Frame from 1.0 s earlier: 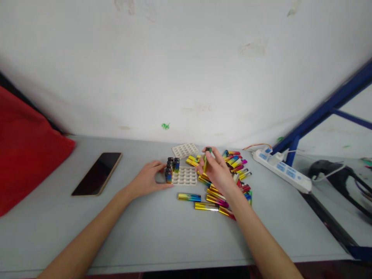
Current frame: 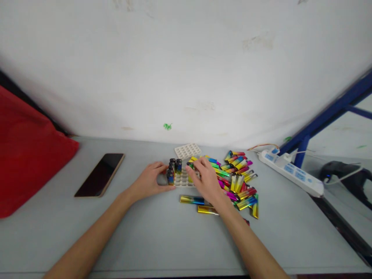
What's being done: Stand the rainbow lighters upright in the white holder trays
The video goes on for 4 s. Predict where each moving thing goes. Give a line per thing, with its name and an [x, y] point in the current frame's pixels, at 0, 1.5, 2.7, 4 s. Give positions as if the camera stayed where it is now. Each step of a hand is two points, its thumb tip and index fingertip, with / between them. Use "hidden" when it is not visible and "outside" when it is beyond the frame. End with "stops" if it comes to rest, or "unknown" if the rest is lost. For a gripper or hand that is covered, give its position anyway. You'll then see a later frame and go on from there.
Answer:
green and gold lighter: [191, 167] [178, 170] stops
silver and gold lighter: [208, 210] [222, 169] [201, 167] [179, 173]
right hand: [187, 166]/[192, 175] [217, 169]/[213, 171] [202, 156]/[195, 169] [171, 178]/[180, 176]

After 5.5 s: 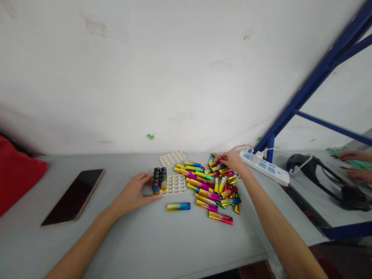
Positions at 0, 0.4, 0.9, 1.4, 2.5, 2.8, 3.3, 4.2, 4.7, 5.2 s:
red and gold lighter: [221, 157] [208, 151] [186, 176] [182, 178] [169, 185] [164, 187] stops
blue and gold lighter: hidden hidden hidden hidden hidden [212, 171] [212, 171] [213, 169] [196, 168] [182, 183]
right hand: [220, 159]/[219, 159] [212, 150]/[211, 150] [176, 172]/[183, 184] [174, 175]/[181, 185] [166, 189]/[165, 188] [162, 191]/[165, 188] [165, 186]/[174, 188] [217, 165]/[218, 165] [194, 154]/[192, 164] [181, 169]/[182, 188]

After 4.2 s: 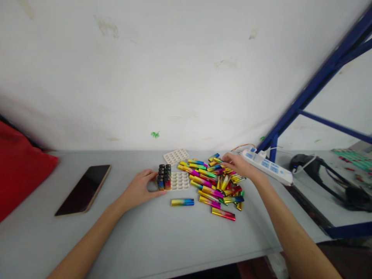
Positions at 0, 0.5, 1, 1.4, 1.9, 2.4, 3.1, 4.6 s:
blue and gold lighter: [217, 167] [201, 164] [187, 179] [186, 176] [189, 171] [178, 168] [175, 172] [175, 170]
right hand: [220, 163]/[222, 163] [199, 151]/[196, 161] [185, 166]/[187, 184] [184, 165]/[182, 182] [189, 161]/[184, 173] [178, 169]/[178, 165] [177, 178]/[173, 168] [224, 153]/[225, 148]

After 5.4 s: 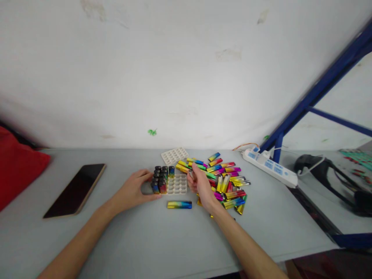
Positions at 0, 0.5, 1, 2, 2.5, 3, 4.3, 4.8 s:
silver and gold lighter: [192, 174] [181, 171] [176, 173] [171, 175] [171, 175] [171, 175] [171, 175] hidden
blue and gold lighter: [180, 205] [180, 205] [180, 205] [180, 205] [194, 168] [189, 182] [172, 177] [171, 178]
right hand: [190, 162]/[191, 182] [181, 161]/[177, 174] [176, 171]/[176, 171] [186, 209]/[184, 203] [193, 159]/[190, 163] [180, 178]/[186, 188] [170, 184]/[174, 184] [218, 156]/[214, 155]

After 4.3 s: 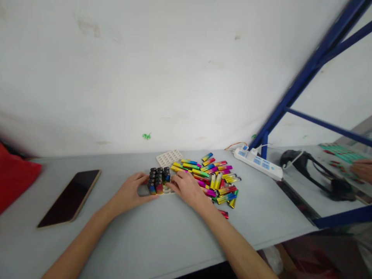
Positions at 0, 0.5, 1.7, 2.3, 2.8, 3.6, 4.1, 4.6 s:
blue and gold lighter: [207, 157] [208, 157] [180, 171] [184, 178] [177, 174] [167, 183] stops
right hand: [166, 186]/[170, 185] [211, 156]/[207, 155] [180, 163]/[178, 168] [175, 174]/[183, 186] [172, 175]/[175, 182] [166, 190]/[170, 187] [190, 169]/[187, 162] [191, 162]/[190, 159]

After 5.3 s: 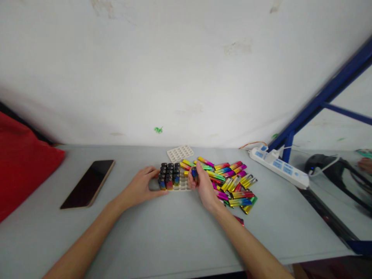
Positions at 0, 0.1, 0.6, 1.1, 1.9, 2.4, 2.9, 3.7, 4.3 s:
blue and gold lighter: [195, 174] [195, 174] [190, 174] [180, 181] [175, 181] [176, 184] [172, 186] stops
right hand: [196, 160]/[192, 182] [196, 160]/[193, 182] [190, 167]/[181, 175] [180, 183]/[179, 177] [174, 187]/[181, 187] [206, 170]/[205, 166] [208, 158]/[207, 157] [193, 167]/[197, 183] [192, 168]/[193, 177]

